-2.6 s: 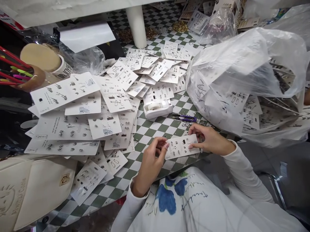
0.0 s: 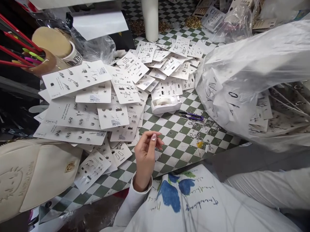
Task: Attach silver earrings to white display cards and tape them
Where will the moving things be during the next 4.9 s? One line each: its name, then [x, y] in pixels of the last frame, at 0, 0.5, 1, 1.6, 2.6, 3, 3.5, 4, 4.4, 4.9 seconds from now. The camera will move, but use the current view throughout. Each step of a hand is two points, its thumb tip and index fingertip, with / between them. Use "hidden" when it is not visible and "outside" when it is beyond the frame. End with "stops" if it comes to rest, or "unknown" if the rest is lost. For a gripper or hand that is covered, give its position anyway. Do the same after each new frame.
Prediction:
white earring display card: hidden [151, 137] [148, 135] [160, 136] [169, 136] stops
left hand: [156, 134]/[161, 135] [148, 137]/[148, 135] [152, 139]/[149, 134] [158, 133]/[152, 127] [163, 108]/[167, 96] [163, 108]/[167, 97] [162, 109]/[168, 97] [164, 109]/[168, 97] [162, 107]/[170, 96] [160, 106]/[167, 98]

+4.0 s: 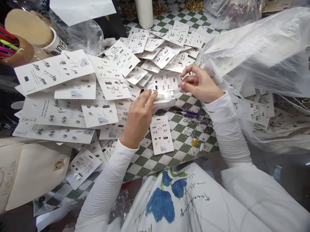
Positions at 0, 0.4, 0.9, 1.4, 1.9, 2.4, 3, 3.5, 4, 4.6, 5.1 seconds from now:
white earring display card: [161, 135] [161, 135] [161, 135] [161, 135] [162, 133] [163, 128] [158, 127] [158, 127] [158, 125] [157, 120] [156, 121]
piece of clear tape: [177, 90] [175, 90] [175, 91] [177, 94] [176, 94] [167, 113] [162, 121] [163, 123] [163, 123] hidden hidden
left hand: [155, 105]/[160, 93] [153, 104]/[162, 91] [151, 102]/[159, 94] [150, 102]/[160, 93] [170, 133]/[151, 122] [168, 125]/[167, 121] [168, 134]/[164, 122] [169, 129]/[164, 122] [168, 124]/[164, 124] [166, 120]/[160, 123] [164, 119]/[156, 122]
right hand: [180, 84]/[183, 78] [177, 86]/[183, 78] [177, 89]/[182, 81] [177, 95]/[181, 85] [174, 93]/[178, 85] [167, 114]/[170, 104] [165, 117]/[166, 114] [166, 119]/[169, 118] [166, 120]/[169, 120] [162, 112]/[163, 112] [160, 116]/[168, 112]

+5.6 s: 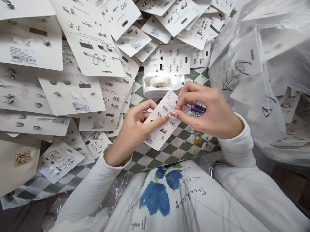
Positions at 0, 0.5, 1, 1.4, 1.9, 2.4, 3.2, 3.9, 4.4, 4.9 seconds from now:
white earring display card: [163, 121] [164, 120] [165, 121] [166, 125] [167, 130] [167, 131] [168, 130] [167, 131] [168, 130] [172, 129]
left hand: [173, 119]/[161, 118] [172, 117]/[159, 116] [176, 127]/[166, 115] [177, 134]/[174, 117] [182, 132]/[178, 120] [180, 128]/[178, 123] [183, 126]/[178, 120] [180, 129]/[175, 125] [181, 133]/[177, 125] [182, 131]/[176, 129]
right hand: [175, 111]/[180, 116] [179, 111]/[184, 115] [175, 108]/[182, 112] [173, 113]/[182, 117] [174, 116]/[183, 119] [177, 117]/[183, 120] [177, 119]/[184, 122] [175, 117]/[182, 119] [179, 121]/[192, 116] [175, 121]/[169, 113]

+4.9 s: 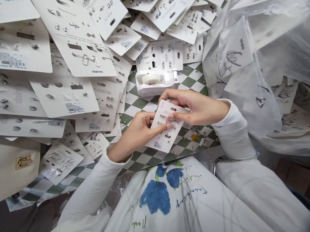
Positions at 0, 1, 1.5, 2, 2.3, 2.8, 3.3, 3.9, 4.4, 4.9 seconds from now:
white earring display card: [167, 126] [159, 123] [157, 108] [157, 108] [157, 106] [155, 106] [142, 92] [156, 93] [155, 91] [152, 89]
piece of clear tape: hidden hidden [168, 72] [174, 71] [178, 70] [181, 78] [194, 59] [163, 110] stops
left hand: [177, 127]/[171, 126] [172, 123]/[169, 117] [158, 111]/[165, 109] [157, 111]/[164, 109] [156, 110]/[165, 104] [158, 109]/[164, 103] [156, 110]/[150, 94] [170, 121]/[164, 95] [171, 116]/[164, 97] [170, 112]/[162, 97]
right hand: [169, 118]/[163, 109] [169, 73]/[169, 76] [171, 73]/[174, 75] [175, 72]/[180, 75] [178, 69]/[182, 72] [181, 76]/[183, 79] [191, 56]/[192, 61] [164, 107]/[166, 112] [168, 106]/[168, 111] [169, 105]/[168, 111]

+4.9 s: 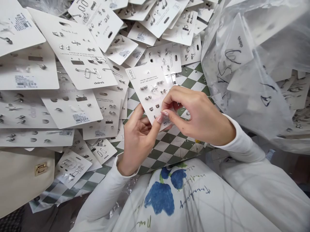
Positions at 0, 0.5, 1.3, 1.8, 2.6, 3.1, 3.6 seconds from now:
white earring display card: [151, 95] [143, 91] [135, 94] [132, 93] [134, 95] [110, 94] hidden
left hand: [169, 117]/[161, 102] [164, 114]/[156, 104] [157, 113]/[146, 98] [163, 115]/[149, 106] [155, 113]/[147, 117] [137, 117]/[148, 103] unknown
right hand: [168, 110]/[167, 116] [166, 107]/[155, 108] [160, 103]/[151, 89] [158, 106]/[154, 83] [154, 109]/[149, 79] [139, 131]/[128, 114] [298, 84]/outside

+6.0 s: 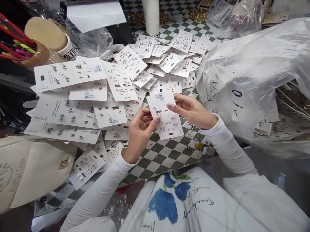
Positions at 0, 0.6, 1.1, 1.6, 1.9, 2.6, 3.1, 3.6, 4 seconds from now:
white earring display card: [165, 115] [164, 117] [169, 117] [153, 112] [152, 109] [154, 109] stops
piece of clear tape: hidden hidden hidden [171, 93] [170, 96] [176, 94] [178, 94] [179, 95] [181, 96]
left hand: [163, 118]/[158, 114] [154, 112]/[154, 110] [169, 125]/[167, 115] [154, 112]/[155, 109] [151, 110]/[153, 106] [153, 109]/[155, 105] [153, 109]/[155, 105] [153, 109]/[155, 106] [153, 109]/[155, 107]
right hand: [166, 107]/[165, 109] [166, 111]/[162, 110] [171, 112]/[171, 103] [174, 93]/[173, 93] [173, 95]/[173, 97] [177, 93]/[180, 97] [179, 94]/[189, 85] [178, 95]/[192, 87] [183, 90]/[194, 86]

